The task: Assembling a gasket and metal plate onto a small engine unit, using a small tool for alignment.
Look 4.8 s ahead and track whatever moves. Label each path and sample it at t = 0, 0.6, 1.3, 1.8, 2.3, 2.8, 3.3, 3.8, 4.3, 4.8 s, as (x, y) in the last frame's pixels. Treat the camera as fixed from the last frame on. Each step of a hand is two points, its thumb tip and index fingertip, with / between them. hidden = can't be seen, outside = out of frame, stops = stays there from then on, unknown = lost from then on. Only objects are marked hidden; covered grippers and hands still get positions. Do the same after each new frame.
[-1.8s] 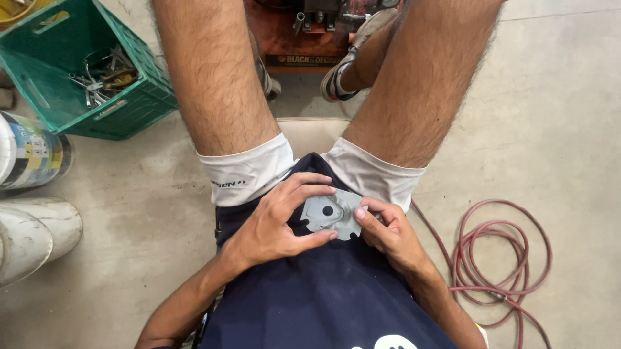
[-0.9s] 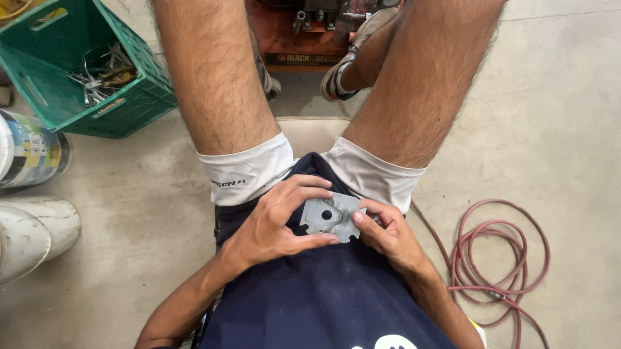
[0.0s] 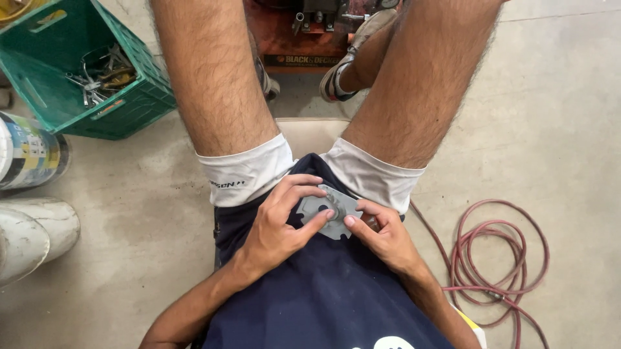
left hand: (330, 213)/(324, 195) (331, 215)/(325, 197) (324, 231)/(325, 213) (321, 221)/(320, 215) (323, 221)/(316, 212) (323, 222)/(319, 214) (323, 223)/(319, 216) (319, 236)/(320, 198) (319, 239)/(322, 210) (322, 236)/(321, 225)

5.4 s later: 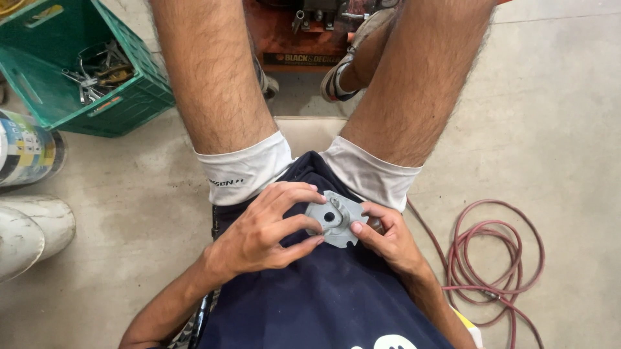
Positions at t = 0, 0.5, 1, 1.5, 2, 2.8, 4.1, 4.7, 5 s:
grey square metal valve plate: (335, 218) (335, 219) (336, 219) (326, 208) (319, 199) (312, 194) (311, 156) (309, 145) (306, 146)
small screwdriver with red-brown handle: (375, 225) (374, 225) (376, 225) (366, 221) (356, 226) (371, 227) (343, 215) stops
left hand: (322, 235)/(321, 227) (321, 236)/(321, 228) (323, 245)/(322, 217) (274, 169)/(344, 169) (269, 159)/(327, 169) (266, 155)/(316, 173) (264, 120)/(311, 131) (263, 117)/(307, 121) (260, 114)/(304, 122)
right hand: (353, 223)/(352, 223) (353, 224)/(350, 223) (355, 224)/(352, 224) (345, 218)/(343, 218) (357, 200)/(342, 207) (364, 248)/(364, 232) unknown

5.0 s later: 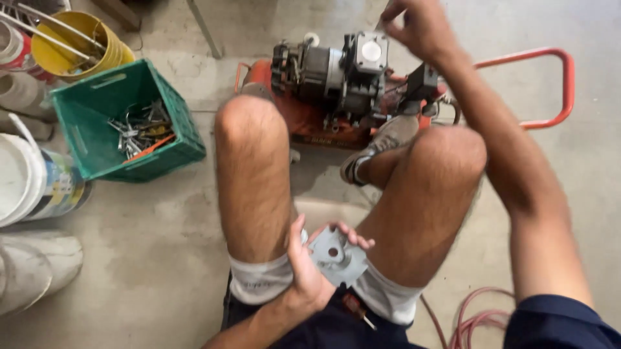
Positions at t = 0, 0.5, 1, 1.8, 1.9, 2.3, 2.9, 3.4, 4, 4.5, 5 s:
grey square metal valve plate: (337, 256) (344, 299) (344, 302) (341, 295) (339, 291) stops
left hand: (298, 218)/(338, 235) (313, 248)/(354, 277) (317, 259)/(360, 284) (320, 258)/(360, 285) (319, 258)/(360, 285) (317, 257)/(358, 283) (305, 256)/(350, 280) (307, 254)/(352, 281) (308, 253)/(352, 279) (309, 255)/(353, 283) (300, 260)/(345, 279)
right hand: (386, 29)/(386, 22) (466, 234)/(479, 241) (350, 335)/(350, 327) (342, 325)/(348, 326) (341, 324)/(345, 324) (337, 321)/(337, 315) (329, 319)/(337, 315) (332, 320)/(335, 313) (333, 316)/(337, 311) (333, 321)/(332, 310) (328, 315)/(334, 312)

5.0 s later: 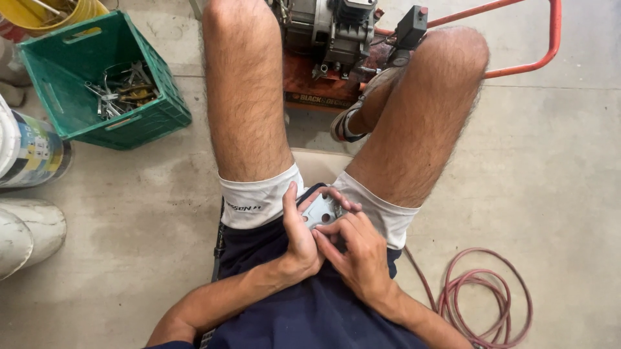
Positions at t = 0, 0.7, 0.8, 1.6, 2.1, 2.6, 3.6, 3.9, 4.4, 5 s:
grey square metal valve plate: (324, 214) (326, 220) (327, 221) (329, 223) (330, 223) (332, 228) (333, 234) stops
left hand: (290, 186)/(334, 202) (290, 183)/(332, 197) (294, 184)/(335, 200) (298, 185)/(340, 201) (299, 186)/(342, 199) (298, 181)/(352, 186) (296, 182)/(354, 191) (298, 184)/(353, 194) stops
right hand: (318, 236)/(324, 232) (342, 232)/(350, 218) (339, 230)/(349, 219) (341, 223)/(352, 221) (339, 222)/(352, 211) (334, 221)/(340, 202) (336, 255)/(343, 213) (340, 250)/(343, 218) stops

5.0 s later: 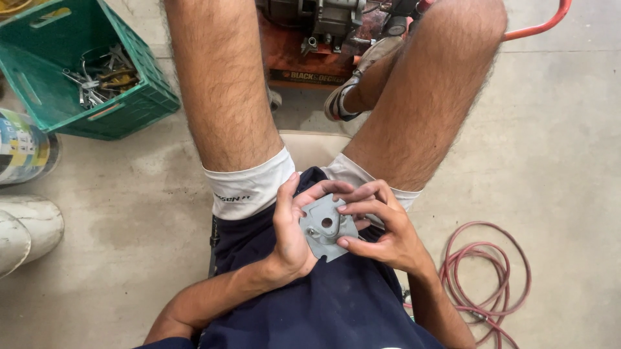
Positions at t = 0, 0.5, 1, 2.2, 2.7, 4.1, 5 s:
grey square metal valve plate: (328, 227) (326, 224) (325, 215) stops
right hand: (336, 243)/(338, 210) (342, 234)/(347, 202) (319, 237)/(325, 224) (318, 239)/(324, 231) (316, 233)/(325, 229) (318, 236)/(322, 225) (318, 238)/(320, 219)

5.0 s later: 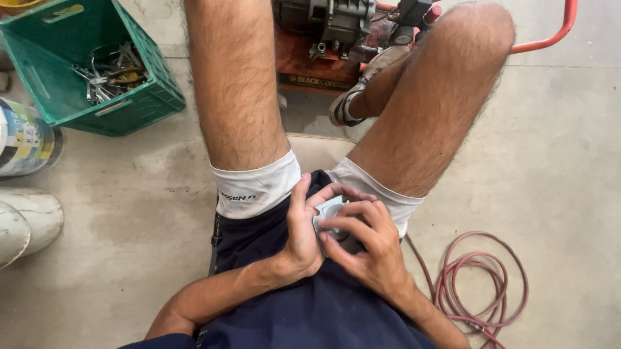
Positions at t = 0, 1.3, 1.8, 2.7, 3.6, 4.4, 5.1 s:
grey square metal valve plate: (331, 217) (338, 219) (340, 224) stops
left hand: (301, 178)/(352, 197) (315, 199)/(336, 192) (332, 208)/(344, 194) (336, 211)/(345, 198) (343, 213)/(351, 200) (339, 210)/(350, 198) (334, 208)/(349, 196)
right hand: (324, 240)/(327, 221) (344, 229)/(346, 212) (355, 241)/(352, 218) stops

